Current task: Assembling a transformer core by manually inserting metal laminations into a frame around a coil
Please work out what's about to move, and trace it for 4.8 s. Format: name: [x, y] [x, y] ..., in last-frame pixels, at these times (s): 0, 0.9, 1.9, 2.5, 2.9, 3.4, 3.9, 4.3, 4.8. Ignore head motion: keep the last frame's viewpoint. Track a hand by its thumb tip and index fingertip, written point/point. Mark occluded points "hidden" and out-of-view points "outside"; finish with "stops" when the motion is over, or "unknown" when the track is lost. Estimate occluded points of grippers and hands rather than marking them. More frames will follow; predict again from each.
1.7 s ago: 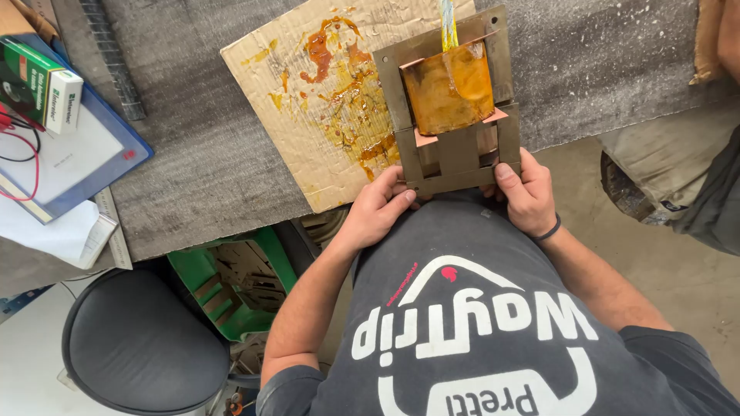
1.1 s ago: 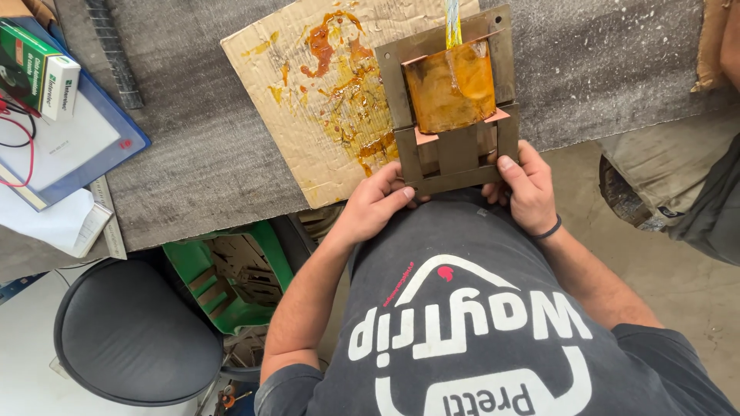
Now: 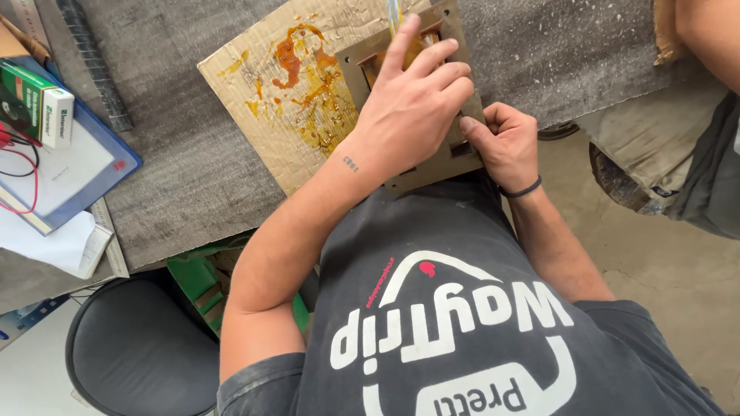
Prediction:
transformer with amber coil and steel core: [405, 64] [406, 67] [410, 99] [410, 99] [410, 99] [410, 99] [415, 100] [417, 95] [412, 94]
E-shaped steel lamination: [437, 162] [432, 163] [433, 156] [439, 149] [436, 149] [438, 148] [442, 145] [443, 142] [421, 153]
left hand: [450, 100]/[457, 92] [447, 103]/[442, 106] [359, 146]/[356, 149] [392, 161]/[380, 183] [386, 154]/[379, 178] [386, 149]/[377, 174] [418, 181]/[365, 132] [420, 183]/[371, 124] [400, 184]/[356, 115]
right hand: [461, 119]/[478, 133] [460, 123]/[480, 140] [477, 117]/[485, 132] [471, 98]/[500, 124] [463, 89]/[487, 108] [471, 85]/[500, 109] [472, 79]/[480, 67] [471, 75]/[481, 65] [462, 104]/[475, 76]

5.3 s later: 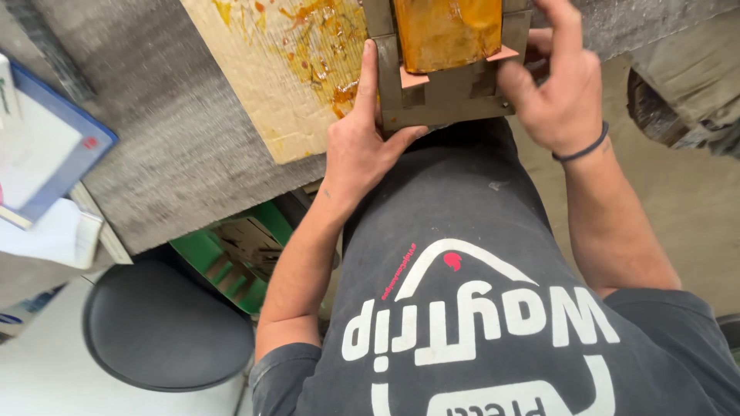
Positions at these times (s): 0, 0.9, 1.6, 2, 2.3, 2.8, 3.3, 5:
transformer with amber coil and steel core: [451, 31] [451, 24] [449, 14] [445, 21] [441, 10] [450, 8] [447, 6] outside
left hand: [421, 128]/[363, 51] [436, 120]/[369, 39] [434, 84]/outside [435, 91]/outside [434, 82]/outside [413, 77]/[390, 69] [351, 91]/[375, 89] [374, 210]/[357, 194]
right hand: [504, 73]/outside [469, 122]/outside [484, 75]/outside [473, 76]/outside [475, 72]/outside [498, 54]/[533, 33] [506, 66]/[536, 29] [508, 46]/outside

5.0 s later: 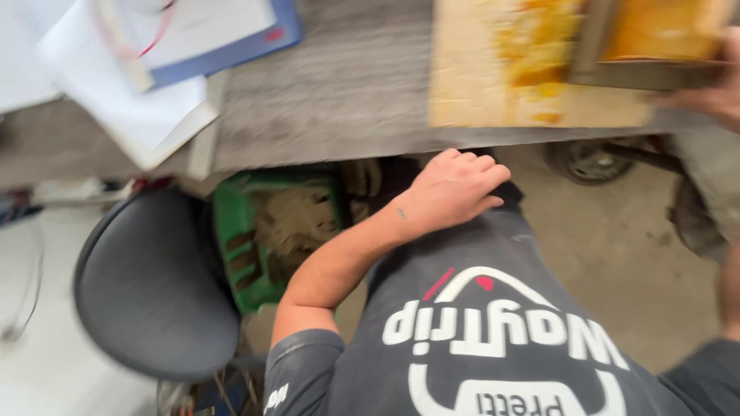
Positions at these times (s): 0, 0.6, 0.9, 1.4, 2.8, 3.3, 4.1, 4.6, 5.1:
transformer with amber coil and steel core: [659, 32] [637, 30] [632, 31] [635, 30] [651, 29] stops
E-shaped steel lamination: hidden hidden hidden hidden hidden hidden [299, 251] [282, 280] [279, 276]
narrow flat steel strip: hidden hidden hidden hidden [299, 104] [306, 121] stops
left hand: [498, 203]/[491, 182] [639, 102]/[652, 96] [646, 94]/[649, 96] [655, 85]/[652, 93] [321, 137]/[287, 95] [239, 234]/[242, 230] [319, 261]/[281, 251] [298, 272]/[266, 274] [294, 272]/[279, 282]
right hand: [648, 104]/[668, 60] [652, 100]/[705, 73] [649, 102]/[701, 72] [656, 96]/[701, 77] [652, 82]/[725, 45] [607, 104]/[605, 108] [442, 111]/[439, 108] [427, 123]/[423, 123] [410, 147]/[403, 152]

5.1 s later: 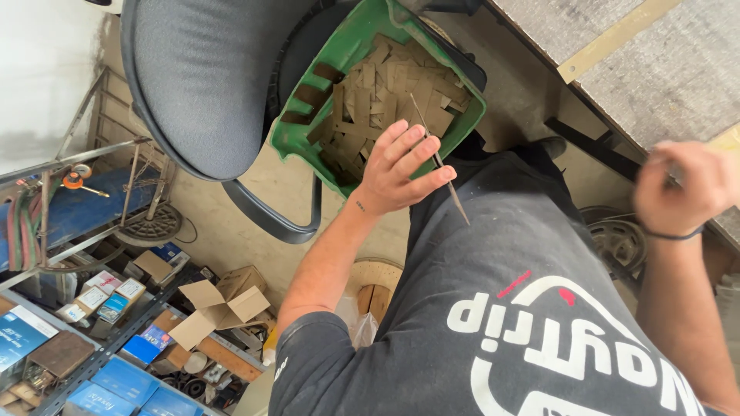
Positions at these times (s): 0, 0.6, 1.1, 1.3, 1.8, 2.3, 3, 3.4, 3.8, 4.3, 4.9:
E-shaped steel lamination: [439, 159] [522, 182] [566, 204] [609, 208] outside outside outside outside outside outside outside
left hand: [448, 168]/[450, 169] [511, 184]/[521, 152] [537, 199]/[540, 191] [594, 219]/[594, 211] outside outside outside outside outside outside outside
right hand: [671, 152]/[656, 150] [527, 199]/[521, 179] [559, 211]/[559, 188] [586, 211]/[586, 167] [738, 323]/[706, 248] outside outside outside outside outside outside

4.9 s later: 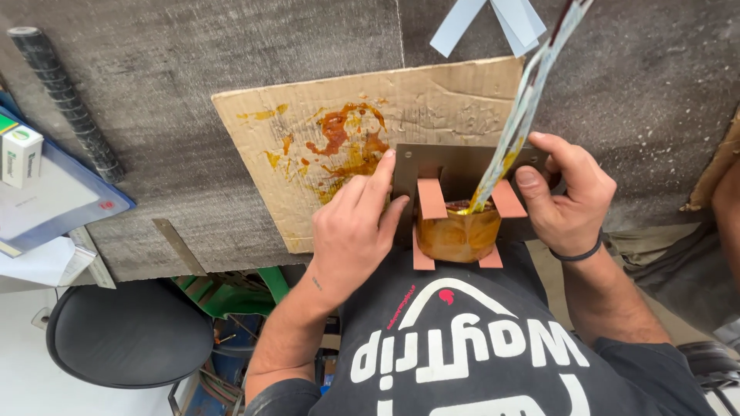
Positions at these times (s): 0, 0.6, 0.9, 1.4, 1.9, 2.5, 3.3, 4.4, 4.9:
left hand: [402, 194]/[391, 155] [406, 244]/[399, 192] [394, 243]/[412, 175] [399, 250]/[416, 176] [396, 241]/[407, 168] [400, 233]/[407, 209] [179, 335]/[183, 326] [233, 268]/[226, 261] [229, 272]/[233, 260]
right hand: [526, 167]/[537, 138] [517, 226]/[537, 156] [479, 269]/[527, 183] [467, 252]/[512, 175] [459, 246]/[509, 178] [457, 260]/[513, 210] [267, 324]/[274, 321] [290, 303]/[287, 288] [293, 300]/[290, 284]

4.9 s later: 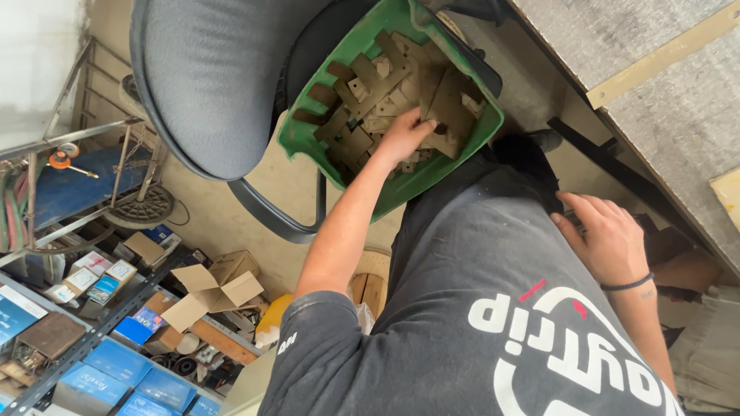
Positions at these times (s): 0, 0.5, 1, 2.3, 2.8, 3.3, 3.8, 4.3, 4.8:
thin stack of E-shaped steel laminations: hidden hidden hidden [467, 164] [430, 117] [545, 188] [718, 296] outside outside
left hand: [434, 121]/[440, 114] [415, 146]/[421, 132] [414, 151]/[425, 138] [391, 166]/[374, 133] [378, 169]/[366, 154] [486, 215]/[510, 198] [729, 271]/outside outside outside
right hand: [556, 217]/[561, 200] [552, 214]/[560, 195] [546, 215]/[550, 194] [501, 152]/[504, 146] [456, 111]/[454, 91] [564, 186]/[550, 144] [704, 303]/[684, 293] outside outside

